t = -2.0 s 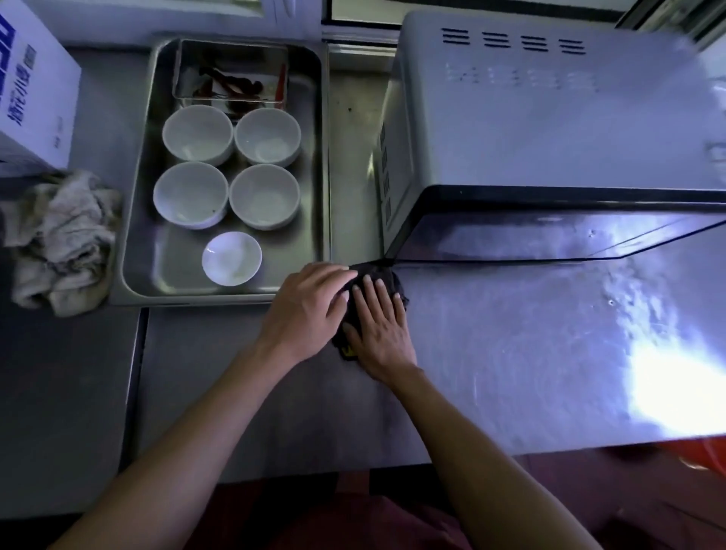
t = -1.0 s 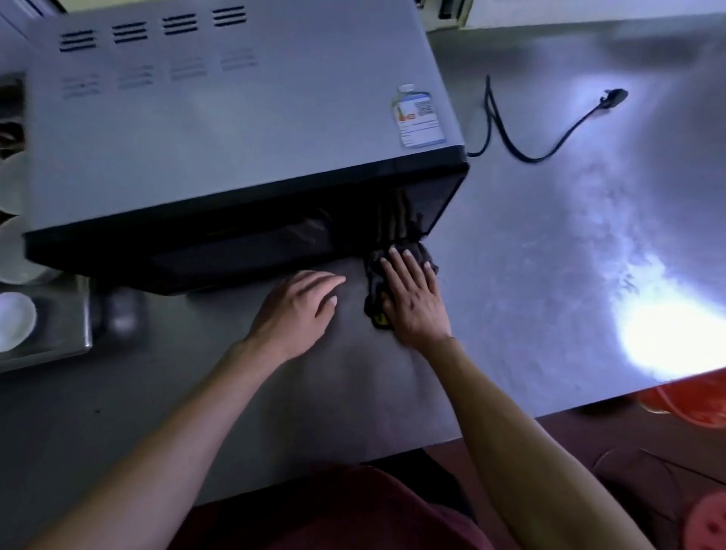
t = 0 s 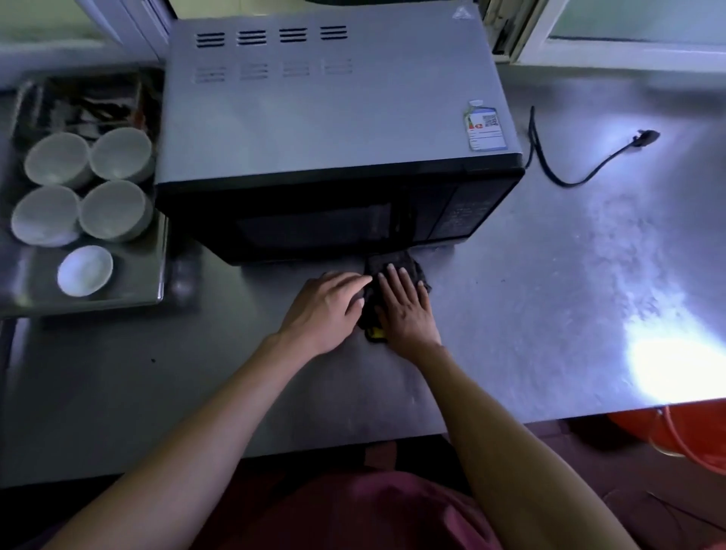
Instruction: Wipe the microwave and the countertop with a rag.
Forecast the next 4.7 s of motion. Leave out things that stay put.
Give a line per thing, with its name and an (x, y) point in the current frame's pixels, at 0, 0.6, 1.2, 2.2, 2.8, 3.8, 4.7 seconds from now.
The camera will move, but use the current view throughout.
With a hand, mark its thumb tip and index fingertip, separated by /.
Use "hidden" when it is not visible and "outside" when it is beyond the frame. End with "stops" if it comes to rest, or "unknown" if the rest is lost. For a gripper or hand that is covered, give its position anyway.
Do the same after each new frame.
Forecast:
dark rag with yellow patch: (392, 290) (506, 251) (494, 180) (505, 215) (484, 140) (509, 261) (513, 343)
left hand: (359, 297)/(367, 273) (550, 167)/(562, 157) (501, 78)/(482, 52) (497, 79)/(482, 46) (495, 80)/(483, 48) (493, 105)/(480, 116) (441, 366)/(448, 347)
right hand: (380, 306)/(384, 275) (472, 277)/(467, 253) (462, 217)/(455, 195) (472, 252)/(465, 226) (454, 172)/(452, 145) (471, 284)/(479, 254) (483, 366)/(474, 336)

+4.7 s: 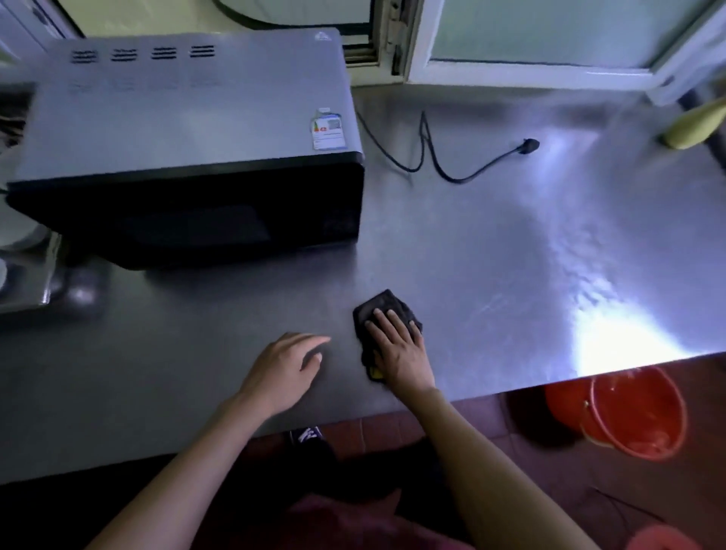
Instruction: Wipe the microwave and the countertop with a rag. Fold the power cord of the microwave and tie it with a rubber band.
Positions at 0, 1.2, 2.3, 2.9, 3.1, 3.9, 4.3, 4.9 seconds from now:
dark rag with yellow patch: (385, 328) outside outside outside outside outside hidden hidden
black power cord: (437, 164) (437, 164) (442, 147) (491, 154) (504, 156) (442, 106) (459, 41) (460, 62)
left hand: (317, 353)/(327, 336) (628, 339)/(628, 326) (474, 196)/(467, 172) (514, 214)/(517, 210) (524, 226)/(531, 221) (449, 184)/(466, 157) (443, 51)/outside (486, 57)/(470, 85)
right hand: (377, 356)/(370, 329) (710, 330)/(691, 306) (625, 220)/(601, 215) (589, 171)/(565, 166) (553, 171)/(534, 160) (483, 77)/(475, 84) (510, 6)/(501, 5) (528, 17)/outside

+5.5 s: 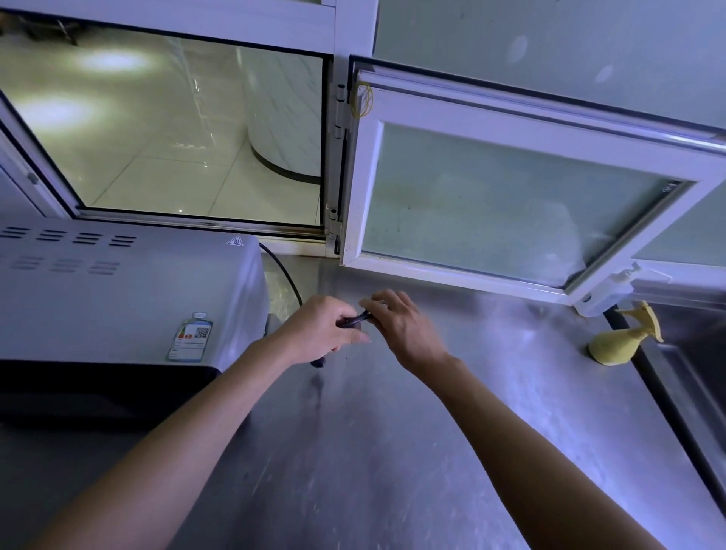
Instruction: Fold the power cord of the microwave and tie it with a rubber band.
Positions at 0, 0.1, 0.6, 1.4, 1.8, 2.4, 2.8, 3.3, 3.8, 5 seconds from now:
black power cord: (349, 321) (349, 317) (369, 258) (326, 256) (320, 242) (305, 212) (311, 149) (314, 178) (320, 251) (336, 298)
yellow rubber band: (363, 100) (363, 100) (363, 100) (363, 100) (363, 100) (363, 100) (367, 93) (361, 103) (368, 249) (384, 299)
left hand: (369, 337)/(345, 339) (370, 332)/(343, 336) (346, 286)/(338, 294) (325, 245)/(339, 262) (327, 245)/(338, 258) (324, 232)/(317, 239) (329, 171)/(325, 178) (334, 193)/(329, 199) (334, 256)/(329, 275) (347, 286)/(334, 321)
right hand: (371, 317)/(367, 303) (369, 312)/(368, 305) (405, 277)/(405, 291) (345, 236)/(342, 244) (336, 220)/(335, 226) (349, 174)/(344, 171) (367, 88)/(371, 90) (372, 92)/(368, 106) (373, 245)/(372, 254) (394, 301)/(381, 287)

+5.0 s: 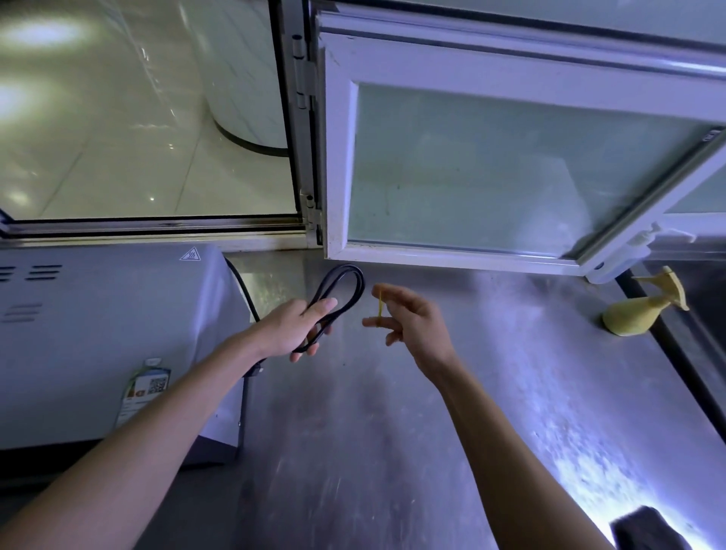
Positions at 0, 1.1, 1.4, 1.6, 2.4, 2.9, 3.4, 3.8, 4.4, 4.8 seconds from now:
black power cord: (323, 312) (333, 330) (335, 331) (337, 329) (335, 324) (333, 325) (337, 321) (338, 313) (318, 292) (317, 290)
yellow rubber band: (380, 304) (357, 306) (358, 321) (360, 325) (367, 310) (357, 315) (360, 318) (348, 320) (337, 323) (349, 322)
left hand: (334, 296)/(323, 338) (327, 349)/(309, 349) (330, 345)/(312, 348) (332, 347)/(314, 348) (340, 337)/(324, 347) (327, 332)/(316, 349) (333, 327)/(320, 343) (336, 319)/(330, 333) (314, 302)/(307, 322) (314, 296)/(312, 310)
right hand: (393, 307)/(375, 292) (347, 315)/(355, 289) (347, 322)/(355, 301) (348, 321)/(354, 304) (359, 301)/(363, 286) (345, 301)/(351, 293) (348, 304)/(351, 294) (336, 313)/(336, 298) (334, 351)/(338, 343) (376, 299)/(342, 316)

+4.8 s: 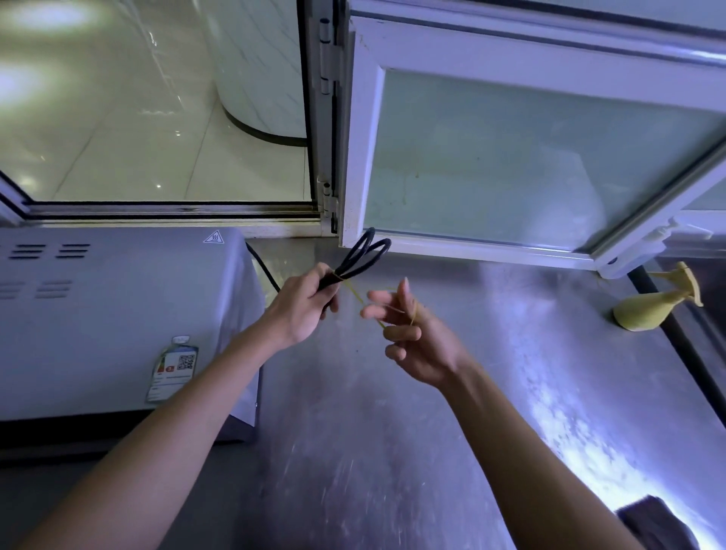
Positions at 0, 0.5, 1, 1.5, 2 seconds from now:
black power cord: (338, 274) (344, 277) (355, 299) (360, 315) (362, 323)
yellow rubber band: (372, 306) (378, 319) (379, 338) (370, 320) (374, 326)
left hand: (335, 281)/(333, 294) (312, 284)/(334, 267) (328, 270)/(357, 279) (329, 295)/(361, 297) (350, 323)/(365, 314)
right hand: (399, 284)/(366, 300) (418, 289)/(374, 294) (414, 300)/(374, 317) (396, 313)/(393, 322) (402, 306)/(394, 317)

